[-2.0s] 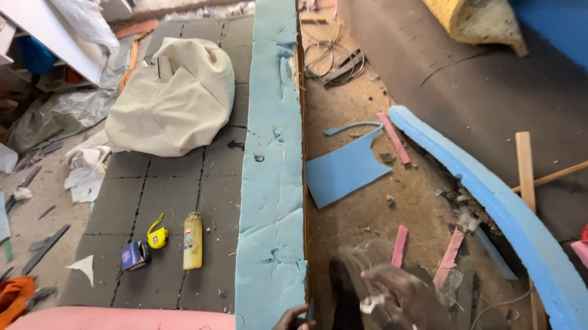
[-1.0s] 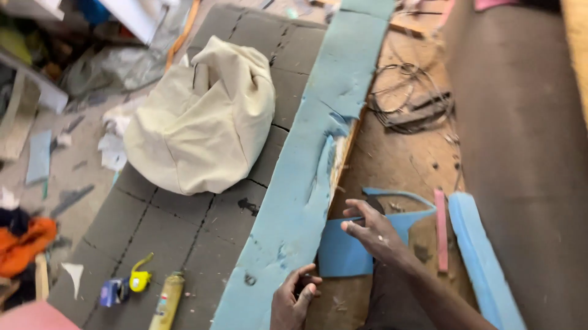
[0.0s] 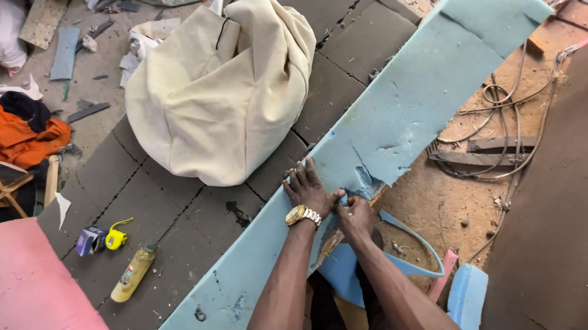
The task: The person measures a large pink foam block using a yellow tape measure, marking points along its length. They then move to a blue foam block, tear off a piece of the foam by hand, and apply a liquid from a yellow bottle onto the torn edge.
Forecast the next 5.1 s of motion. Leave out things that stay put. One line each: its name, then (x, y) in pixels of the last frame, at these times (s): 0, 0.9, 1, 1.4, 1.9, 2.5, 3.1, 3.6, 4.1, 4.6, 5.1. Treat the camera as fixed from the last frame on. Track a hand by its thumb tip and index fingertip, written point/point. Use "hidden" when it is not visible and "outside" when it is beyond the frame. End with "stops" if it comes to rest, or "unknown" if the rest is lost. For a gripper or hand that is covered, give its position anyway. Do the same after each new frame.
torn blue foam flap: (338, 206) (331, 203) (330, 202) (332, 201) (340, 210) (338, 210) (335, 216) stops
left hand: (342, 195)/(307, 159) (332, 185)/(310, 156) (332, 184)/(310, 156) (333, 184)/(310, 156) (320, 190)/(300, 163) stops
right hand: (331, 207)/(337, 208) (335, 206)/(339, 210) (332, 203)/(337, 206) (325, 200)/(335, 199) (337, 212)/(359, 207) (323, 223)/(335, 226) (306, 230)/(333, 241) (308, 226)/(318, 221) (318, 231)/(327, 231) (316, 233)/(329, 223) (323, 222)/(334, 220)

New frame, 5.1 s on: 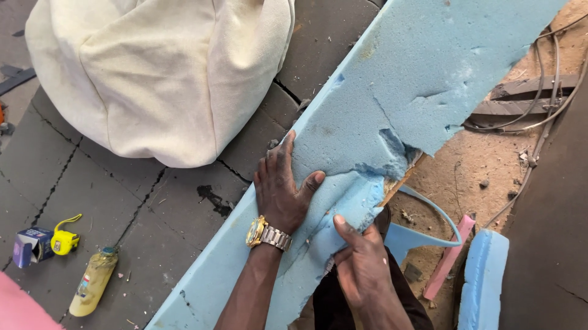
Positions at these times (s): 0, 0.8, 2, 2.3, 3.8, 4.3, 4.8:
torn blue foam flap: (351, 209) (355, 200) (364, 204) (366, 205) (373, 198) (375, 186) (386, 188)
left hand: (324, 174)/(290, 132) (325, 173)/(293, 132) (339, 181)/(301, 138) (337, 179)/(300, 137) (359, 211)/(327, 157) (356, 207)/(326, 155) (393, 225)/(381, 165)
right hand: (336, 218)/(350, 211) (350, 201)/(360, 193) (324, 241)/(353, 248) (325, 243)/(323, 218) (344, 258)/(341, 246) (361, 180)/(362, 181) (379, 187)/(374, 178)

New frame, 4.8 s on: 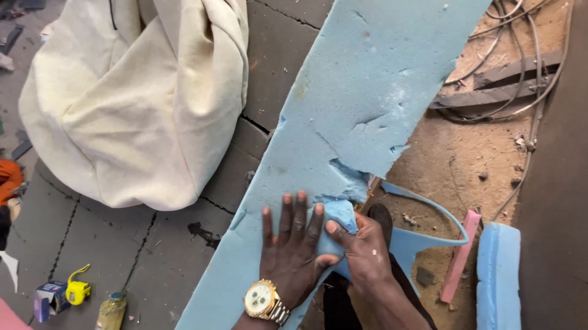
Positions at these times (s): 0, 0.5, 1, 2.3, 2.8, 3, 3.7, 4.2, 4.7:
yellow glue bottle: (111, 313) (111, 313) (111, 313) (111, 313) (118, 318) (108, 318) outside outside outside
torn blue foam flap: (337, 221) (345, 223) (336, 224) (336, 224) (336, 224) (336, 224) (336, 224) (336, 224) (303, 223)
left hand: (337, 263)/(316, 207) (359, 259)/(331, 203) (361, 252)/(340, 203) outside outside/(98, 325) outside outside/(293, 327) (372, 308)/(319, 277) (299, 243)/(286, 236)
right hand: (323, 225)/(322, 213) (338, 224)/(341, 217) (363, 211)/(369, 195) (195, 284)/(197, 271) (215, 262)/(217, 254) (214, 261)/(216, 256) outside outside outside/(507, 283)

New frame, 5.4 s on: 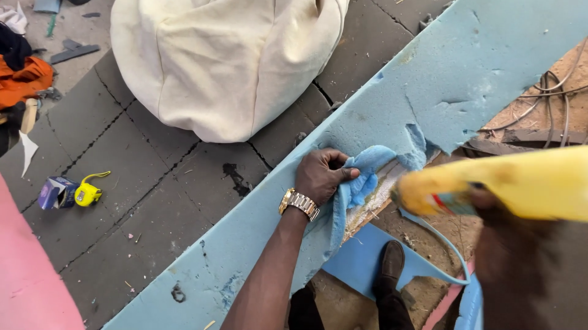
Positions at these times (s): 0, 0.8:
yellow glue bottle: (501, 186) (481, 203)
right hand: (470, 198)/(516, 165) (453, 220)/(483, 198)

